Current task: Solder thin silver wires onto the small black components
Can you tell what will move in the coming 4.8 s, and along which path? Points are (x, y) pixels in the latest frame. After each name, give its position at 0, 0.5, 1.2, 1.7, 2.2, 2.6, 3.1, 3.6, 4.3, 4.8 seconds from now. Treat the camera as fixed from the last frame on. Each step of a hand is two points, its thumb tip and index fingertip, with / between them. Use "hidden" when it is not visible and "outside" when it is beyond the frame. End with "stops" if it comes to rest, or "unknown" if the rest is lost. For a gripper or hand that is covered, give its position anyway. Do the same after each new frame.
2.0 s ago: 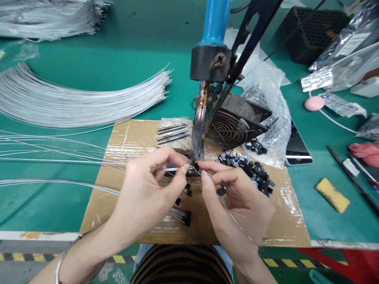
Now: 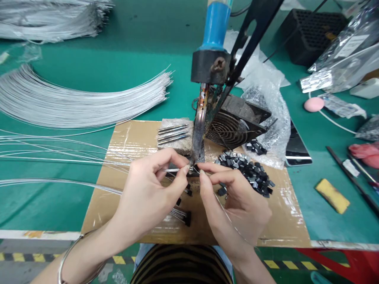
silver wires with black component attached: (98, 163) (95, 167) (92, 147) stops
length of solder wire: (226, 214) (264, 216) (270, 217) (269, 215) (274, 218) (221, 225) (222, 218) (219, 214) (226, 201) (226, 215)
small bunch of thin silver wires: hidden hidden hidden (78, 130) (77, 149) (89, 166) (86, 172) (99, 169) (87, 176) (96, 175)
left hand: (188, 168)/(189, 172) (180, 176)/(181, 182) (163, 187)/(169, 185) (138, 114)/(139, 115) (120, 136)/(117, 140) (164, 195)/(156, 205) (160, 192)/(153, 204) (185, 204)/(192, 207) (184, 196)/(183, 203) (186, 190)/(185, 198)
right hand: (202, 181)/(205, 186) (234, 182)/(238, 190) (247, 182)/(251, 188) (246, 182)/(250, 187) (258, 183)/(258, 186) (192, 215)/(194, 220) (196, 203)/(201, 216) (197, 201)/(199, 215) (237, 191)/(203, 191) (200, 192)/(192, 193)

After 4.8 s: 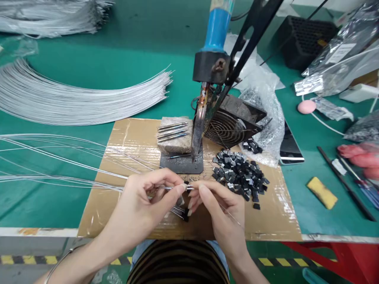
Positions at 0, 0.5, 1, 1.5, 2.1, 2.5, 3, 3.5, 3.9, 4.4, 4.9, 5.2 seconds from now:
length of solder wire: (224, 208) (225, 209) (224, 195) (225, 202) stops
small bunch of thin silver wires: (98, 170) (100, 171) (101, 171) (102, 171) (101, 171) (101, 172) (102, 174) stops
right hand: (199, 187)/(191, 188) (197, 193)/(193, 198) (224, 178)/(198, 187) (198, 191)/(193, 190) (199, 189)/(195, 194) (199, 188)/(194, 191) (200, 188)/(195, 193) (202, 186)/(194, 185) (198, 188)/(193, 187) stops

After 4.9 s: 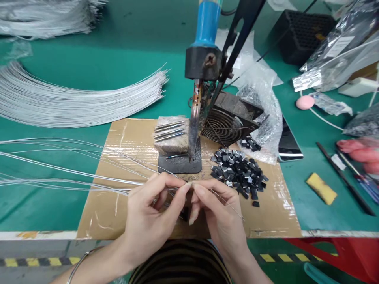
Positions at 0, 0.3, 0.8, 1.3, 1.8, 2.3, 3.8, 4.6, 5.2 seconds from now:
length of solder wire: (223, 199) (224, 199) (225, 198) (225, 198) (224, 205) (241, 208) (230, 198) (223, 204) (227, 198)
small bunch of thin silver wires: (98, 177) (98, 177) (98, 174) (98, 173) (99, 177) (97, 184) (104, 177) (104, 165) (104, 159)
small black component: hidden hidden hidden hidden hidden (217, 170) (194, 185) (192, 169) (192, 161)
left hand: (185, 188)/(185, 192) (186, 187)/(186, 192) (185, 189)/(186, 194) (185, 188)/(184, 193) (185, 187)/(184, 190) (183, 183)/(182, 184) (190, 184)/(190, 191) (190, 168)/(187, 173) (186, 161)/(185, 164)
right hand: (196, 186)/(191, 189) (197, 186)/(193, 188) (199, 188)/(195, 193) (198, 187)/(194, 192) (198, 187)/(193, 189) (213, 170)/(214, 167) (198, 181)/(195, 179) (206, 181)/(210, 190) (205, 175)/(210, 185)

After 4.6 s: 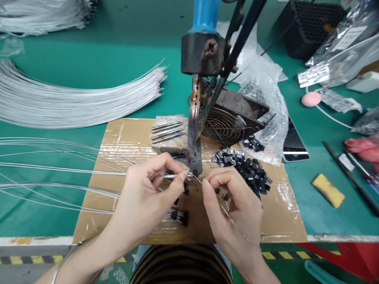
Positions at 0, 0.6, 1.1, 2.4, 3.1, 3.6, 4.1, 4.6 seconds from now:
length of solder wire: (225, 211) (229, 206) (230, 205) (227, 209) (227, 208) (227, 211) stops
small bunch of thin silver wires: (95, 172) (94, 165) (93, 164) (87, 165) (86, 164) stops
small black component: (192, 174) (191, 164) stops
left hand: (189, 172)/(186, 178) (185, 164)/(183, 168) (183, 162)/(183, 166) (183, 165)/(184, 169) stops
right hand: (207, 186)/(210, 196) (205, 180)/(211, 192) (204, 178)/(209, 189) (202, 182)/(206, 191) (202, 182)/(206, 191) (200, 183)/(205, 190) stops

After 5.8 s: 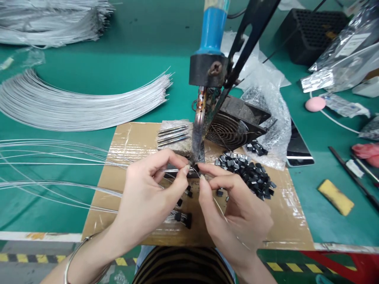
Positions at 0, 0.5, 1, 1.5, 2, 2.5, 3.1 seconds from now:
length of solder wire: (225, 217) (224, 218) (223, 218) (223, 218) (223, 218) (281, 203) (276, 208)
small bunch of thin silver wires: (98, 164) (96, 165) (96, 164) (95, 164) (94, 163) (91, 185) (72, 209)
small black component: (196, 168) (196, 168) (196, 169) (196, 169) (195, 169) (188, 190) (177, 222)
left hand: (189, 168)/(190, 172) (188, 169)/(190, 172) (188, 170)/(190, 174) (187, 170)/(190, 175) (187, 169)/(188, 175) (169, 191)/(179, 192) (156, 171)/(160, 168)
right hand: (202, 187)/(205, 191) (202, 187)/(202, 190) (202, 186)/(202, 188) (202, 185)/(203, 188) (203, 185)/(204, 190) (295, 188)/(253, 183) (279, 190)/(238, 184)

